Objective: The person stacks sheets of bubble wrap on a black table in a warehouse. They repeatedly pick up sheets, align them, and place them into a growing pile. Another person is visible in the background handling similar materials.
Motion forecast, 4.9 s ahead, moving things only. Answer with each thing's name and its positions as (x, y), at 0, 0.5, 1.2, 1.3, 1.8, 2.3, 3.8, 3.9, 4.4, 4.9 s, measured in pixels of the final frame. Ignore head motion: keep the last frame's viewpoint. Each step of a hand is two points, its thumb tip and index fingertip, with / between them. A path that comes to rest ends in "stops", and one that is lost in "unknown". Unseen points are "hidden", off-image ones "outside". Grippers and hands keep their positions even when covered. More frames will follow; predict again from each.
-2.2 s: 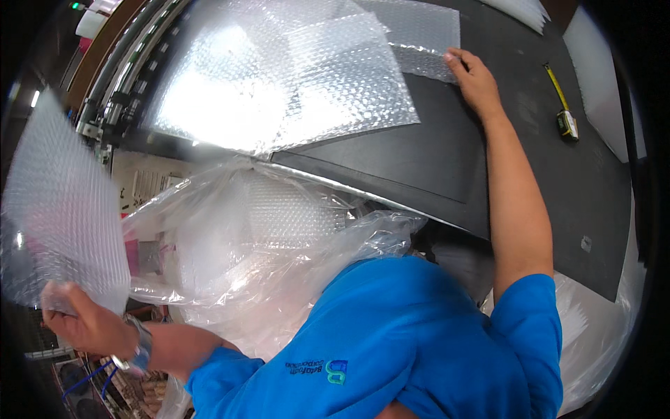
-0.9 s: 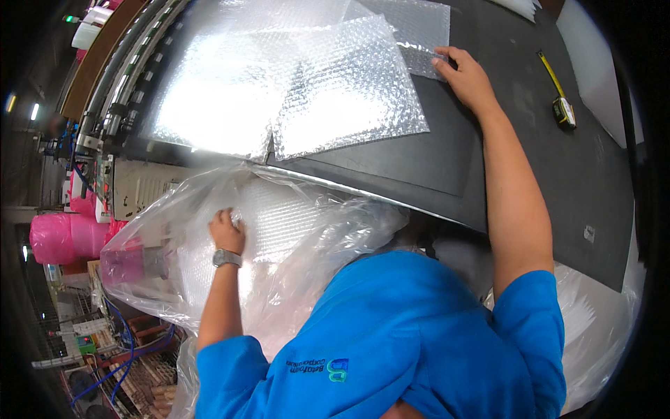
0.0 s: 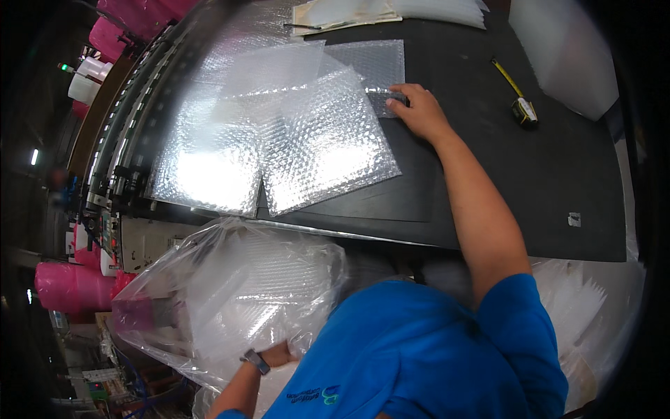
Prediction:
stack of bubble wrap sheets: (319, 126) (319, 126) (319, 126) (324, 120) (322, 103) (326, 104) (423, 88) (414, 36) (423, 91) (416, 99)
large clear plastic bag: (239, 304) (237, 301) (247, 291) stops
left hand: (306, 356)/(303, 338) (266, 299)/(279, 303) (243, 381)/(286, 346) (229, 301)/(269, 256) (261, 107)/(239, 93) (249, 85)/(219, 81) (361, 127)/(325, 68) (356, 140)/(308, 58) (349, 144)/(326, 88) (335, 149)/(297, 91)
right hand: (389, 103)/(393, 90) (390, 104)/(392, 91) (371, 123)/(394, 80) (370, 118)/(392, 76) (376, 72)/(390, 52) (358, 67)/(380, 51) (492, 139)/(516, 90) (503, 129)/(510, 74) (505, 138)/(523, 60) (491, 146)/(494, 85)

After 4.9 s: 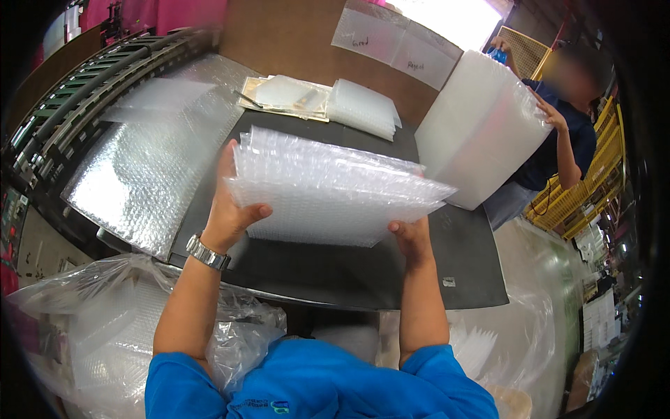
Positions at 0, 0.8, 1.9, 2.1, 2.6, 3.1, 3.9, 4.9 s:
stack of bubble wrap sheets: (333, 189) (337, 172) (184, 122) (169, 123) (149, 143) (155, 138) (436, 250) (468, 328)
left hand: (272, 212)/(246, 157) (299, 227)/(241, 140) (182, 195)/(145, 189) (169, 197)/(133, 194) (132, 195)/(150, 185) (128, 200)/(151, 185) (309, 276)/(302, 249) (323, 281)/(320, 263)
right hand: (385, 227)/(392, 186) (397, 213)/(401, 171) (314, 231)/(315, 206) (315, 233)/(314, 210) (316, 233)/(315, 210) (315, 234)/(315, 209) (513, 304)/(505, 283) (470, 259)/(484, 249)

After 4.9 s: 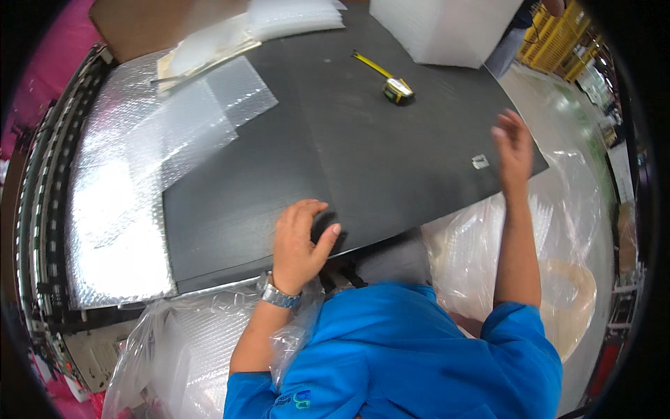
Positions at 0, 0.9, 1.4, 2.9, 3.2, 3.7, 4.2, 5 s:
stack of bubble wrap sheets: (204, 120) (194, 114) (183, 121) (201, 113) (201, 112) (200, 113) (201, 112) (196, 109)
left hand: (335, 228)/(323, 207) (326, 230)/(319, 215) (147, 162)/(127, 159) (146, 159)/(148, 159) (146, 158)/(148, 158) (147, 158)/(149, 158) (155, 157)/(153, 153) (228, 169)/(220, 142)
right hand: (499, 134)/(510, 117) (246, 124)/(253, 90) (249, 116)/(242, 89) (243, 102)/(257, 87) (241, 103)/(255, 87) (240, 102)/(255, 86) (240, 102)/(254, 87) (234, 109)/(249, 87)

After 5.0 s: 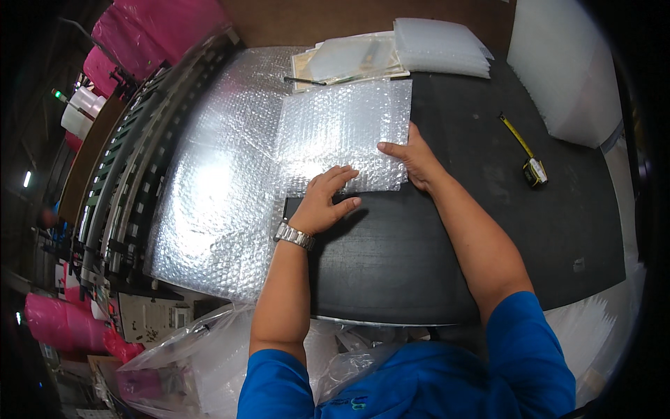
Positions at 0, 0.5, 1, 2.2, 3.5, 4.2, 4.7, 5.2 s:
left hand: (359, 203)/(355, 172) (325, 172)/(319, 158) (295, 166)/(292, 157) (292, 168)/(292, 159) (340, 179)/(333, 158) (341, 185)/(332, 164) (326, 174)/(322, 159) (312, 180)/(286, 163)

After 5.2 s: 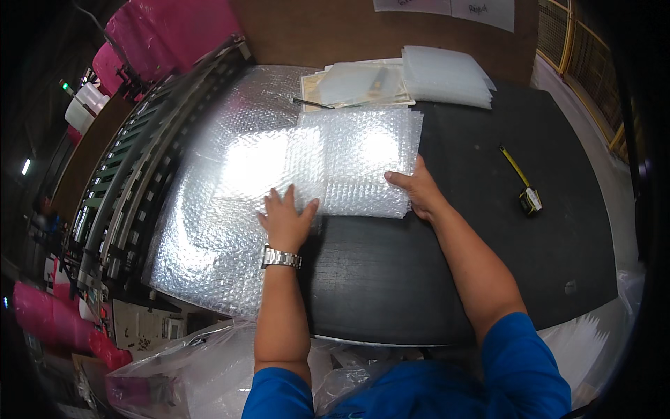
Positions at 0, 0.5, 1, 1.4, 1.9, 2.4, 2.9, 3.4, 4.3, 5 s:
stack of bubble wrap sheets: (361, 163) (349, 164) (351, 161) (352, 162) (352, 163) (352, 163) (363, 161) (349, 159) (415, 266) (416, 255)
left hand: (317, 203)/(292, 185) (364, 217)/(356, 186) (320, 194)/(318, 182) (321, 192)/(321, 183) (320, 191)/(320, 183) (319, 195)/(320, 187) (298, 202)/(274, 187) (375, 228)/(370, 201) (304, 274)/(306, 205) (374, 310)/(331, 225)

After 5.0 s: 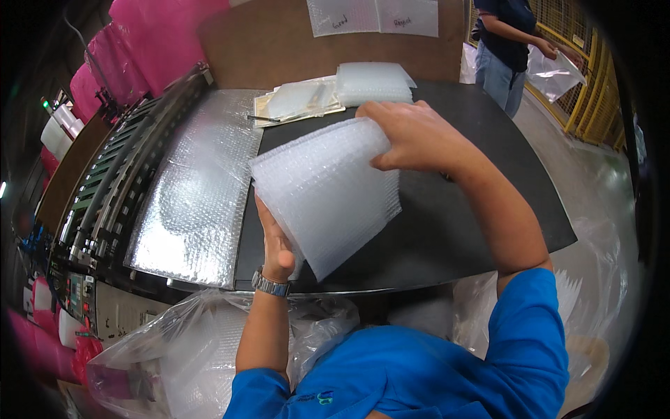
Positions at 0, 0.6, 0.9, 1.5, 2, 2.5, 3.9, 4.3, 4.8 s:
stack of bubble wrap sheets: (327, 194) (346, 190) (318, 182) (191, 173) (176, 187) (182, 170) (599, 293) (552, 324) (554, 293)
left hand: (301, 237)/(269, 187) (322, 240)/(306, 219) (300, 227)/(276, 211) (206, 240)/(169, 241) (178, 232)/(164, 230) (164, 229)/(180, 211) (368, 252)/(362, 227) (363, 254)/(358, 229) (370, 260)/(366, 238)
right hand: (380, 159)/(368, 119) (411, 187)/(398, 136) (385, 177)/(390, 138) (374, 213)/(372, 189) (375, 214)/(372, 191) (376, 214)/(372, 191) (587, 333)/(586, 324) (563, 354)/(554, 362) (462, 173)/(467, 158)

